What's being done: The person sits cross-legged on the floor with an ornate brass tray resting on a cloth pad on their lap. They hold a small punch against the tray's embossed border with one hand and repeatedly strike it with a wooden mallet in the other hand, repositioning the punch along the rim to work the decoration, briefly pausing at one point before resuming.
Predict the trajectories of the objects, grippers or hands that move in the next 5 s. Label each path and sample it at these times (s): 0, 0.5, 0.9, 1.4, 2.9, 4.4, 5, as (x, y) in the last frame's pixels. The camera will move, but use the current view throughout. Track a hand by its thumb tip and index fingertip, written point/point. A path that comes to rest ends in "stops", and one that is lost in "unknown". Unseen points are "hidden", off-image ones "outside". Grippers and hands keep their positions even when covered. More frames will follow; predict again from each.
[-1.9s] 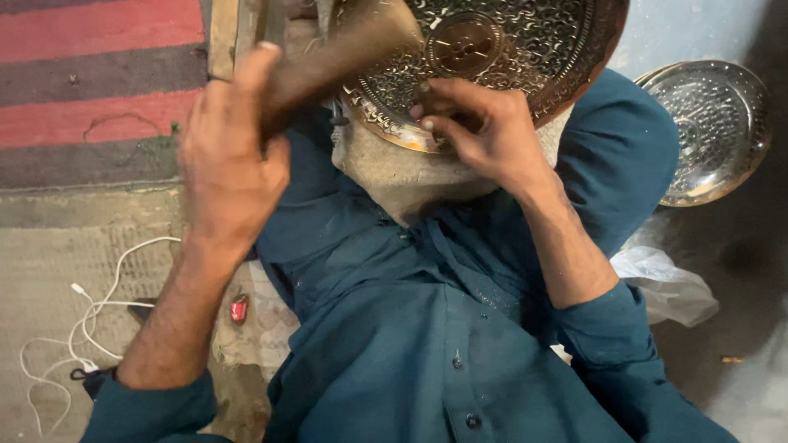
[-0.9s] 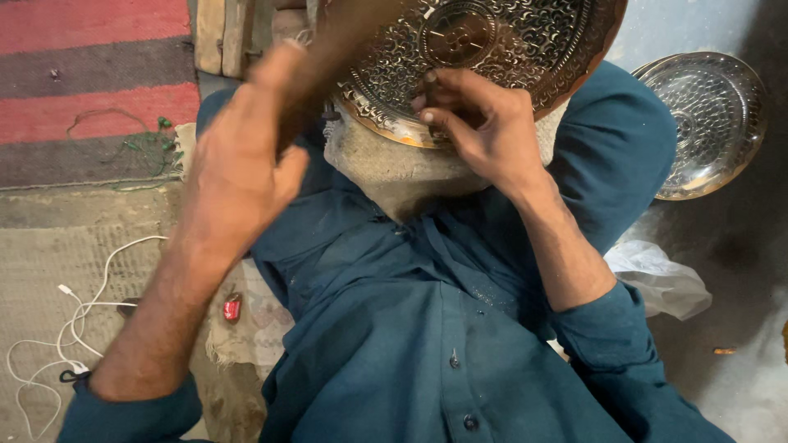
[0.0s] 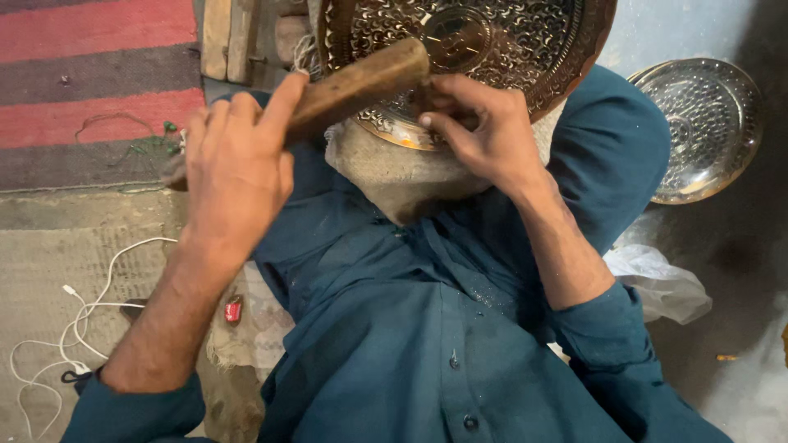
wooden mallet stick: (310, 108) (323, 96) (323, 108) (304, 83) (322, 104) (328, 98) (343, 134)
left hand: (279, 149)/(293, 71) (285, 149)/(295, 74) (291, 154)/(296, 75) (298, 151)/(292, 76) (320, 160)/(300, 90) (312, 166)/(311, 89) (322, 166)/(309, 101)
right hand: (427, 119)/(428, 82) (425, 121)/(427, 84) (425, 123)/(426, 85) (427, 121)/(423, 89) (443, 120)/(440, 87) stops

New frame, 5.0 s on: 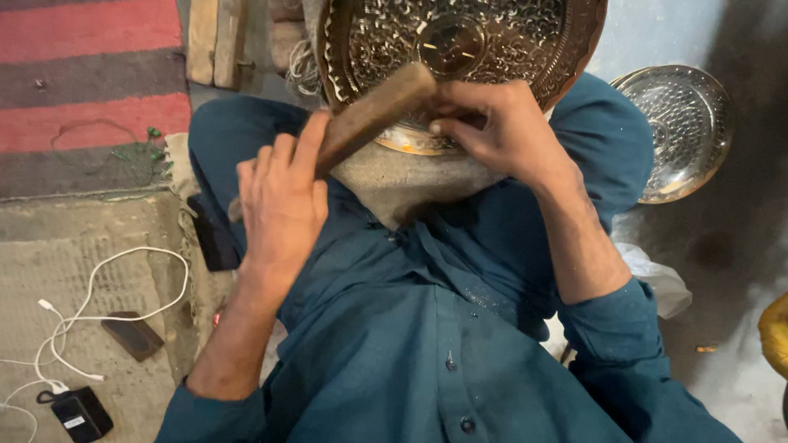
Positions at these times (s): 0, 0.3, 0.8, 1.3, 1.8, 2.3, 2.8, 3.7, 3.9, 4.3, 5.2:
wooden mallet stick: (339, 138) (334, 131) (314, 120) (338, 146) (328, 142) (306, 127) (310, 128) (337, 138) (333, 129) (331, 144) (334, 268)
left hand: (317, 170)/(305, 105) (315, 179)/(306, 108) (317, 180)/(301, 107) (316, 184)/(301, 121) (312, 188)/(302, 129) (313, 186)/(300, 124) (319, 185)/(301, 125) (326, 188)/(314, 126) (323, 182)/(308, 120) (314, 186)/(309, 123) (319, 183)/(315, 159)
right hand: (439, 125)/(429, 93) (440, 125)/(428, 90) (436, 126)/(425, 96) (436, 128)/(423, 96) (438, 133)/(425, 101) (439, 133)/(426, 102) (437, 127)/(426, 100) (441, 122)/(434, 88) (439, 124)/(431, 94) (433, 127)/(426, 98) outside

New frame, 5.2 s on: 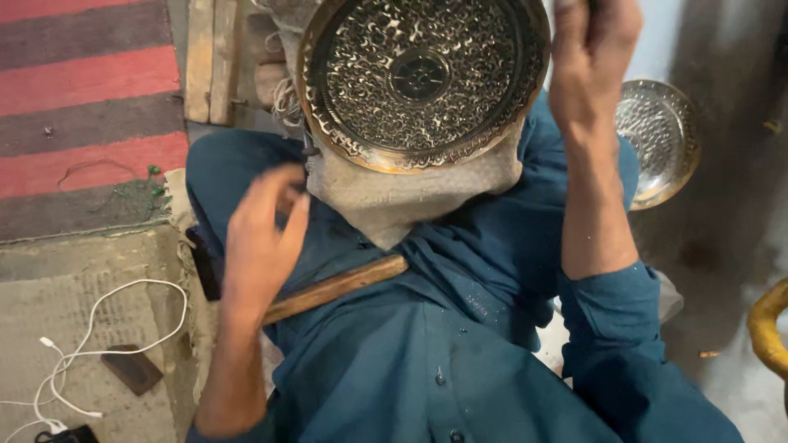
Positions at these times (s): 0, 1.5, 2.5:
small metal punch: hidden (538, 183) (394, 131)
left hand: (306, 208)/(302, 186) (354, 166)/(264, 133) (327, 306)/(322, 284)
right hand: outside/(565, 7) (519, 147)/(528, 175) (393, 147)/(392, 121)

